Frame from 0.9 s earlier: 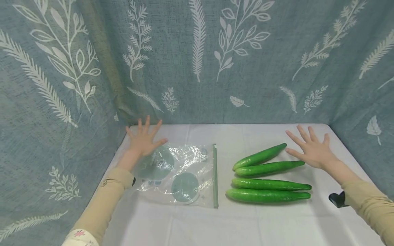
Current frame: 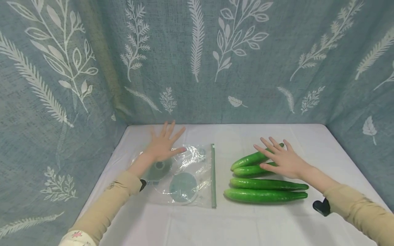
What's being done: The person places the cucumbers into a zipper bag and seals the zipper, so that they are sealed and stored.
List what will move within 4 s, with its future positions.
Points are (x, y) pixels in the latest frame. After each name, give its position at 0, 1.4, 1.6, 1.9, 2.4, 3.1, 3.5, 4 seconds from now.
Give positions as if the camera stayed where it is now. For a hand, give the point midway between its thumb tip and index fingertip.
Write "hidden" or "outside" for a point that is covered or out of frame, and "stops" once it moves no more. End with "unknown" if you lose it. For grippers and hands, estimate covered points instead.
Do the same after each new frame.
left hand: (179, 138) (203, 165) (203, 168) (204, 175) (204, 177) (202, 173) (200, 167) (195, 162)
right hand: (247, 155) (210, 184) (209, 186) (205, 189) (204, 192) stops

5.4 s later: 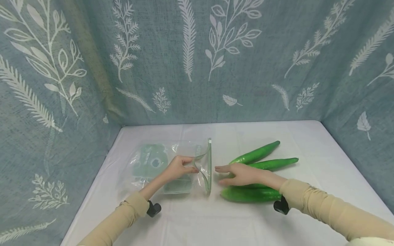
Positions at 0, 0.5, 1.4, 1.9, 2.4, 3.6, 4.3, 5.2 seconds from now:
green cucumber: (265, 165) (265, 165) (265, 165) (265, 165) (262, 167) (261, 171) (256, 169) (238, 169)
right hand: (209, 174) (232, 163) (281, 150) (285, 157) (283, 157) (284, 165) (282, 163) (266, 162)

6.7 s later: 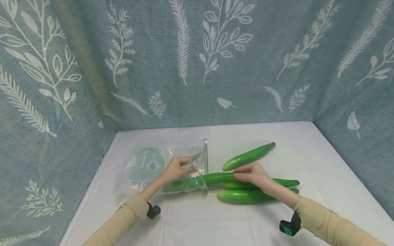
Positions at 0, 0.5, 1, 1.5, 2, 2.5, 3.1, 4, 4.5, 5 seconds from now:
green cucumber: (199, 181) (191, 183) (185, 182) (181, 181) (175, 183) (172, 185) (173, 185) (176, 182) stops
right hand: (225, 171) (217, 174) (210, 172) (206, 172) (199, 175) (197, 180) (201, 178) (208, 175) (216, 175) (231, 168)

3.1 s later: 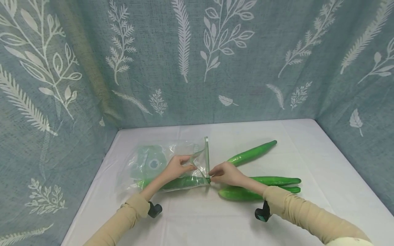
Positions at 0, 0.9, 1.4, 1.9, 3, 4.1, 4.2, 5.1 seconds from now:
green cucumber: (263, 181) (263, 181) (263, 181) (263, 181) (263, 181) (263, 181) (263, 181) (267, 169)
right hand: (202, 176) (210, 173) (217, 173) (232, 166) (261, 154) (281, 166) stops

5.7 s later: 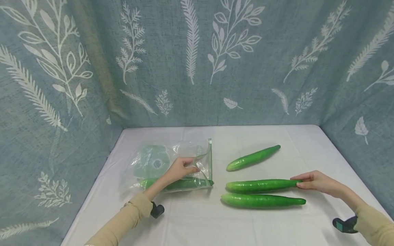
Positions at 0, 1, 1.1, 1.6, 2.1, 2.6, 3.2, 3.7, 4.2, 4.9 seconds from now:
green cucumber: (263, 185) (263, 182) (263, 180) (263, 170) (258, 166) (254, 163) (241, 164) (232, 167) (224, 170) (213, 171)
right hand: (283, 181) (284, 175) (283, 174) (286, 167) (281, 164) (277, 161) (263, 161) (254, 162) (247, 164) (237, 165)

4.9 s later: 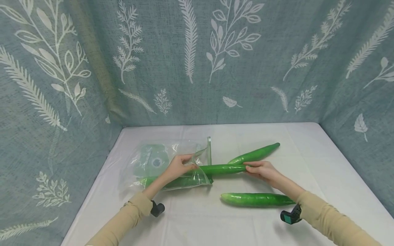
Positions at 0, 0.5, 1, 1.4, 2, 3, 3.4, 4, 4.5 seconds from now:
green cucumber: (212, 169) (206, 169) (198, 170) (192, 170) (183, 171) (180, 171) stops
right hand: (236, 164) (230, 164) (220, 165) (215, 167) (202, 170) (206, 169) (214, 169) (231, 170) (255, 172)

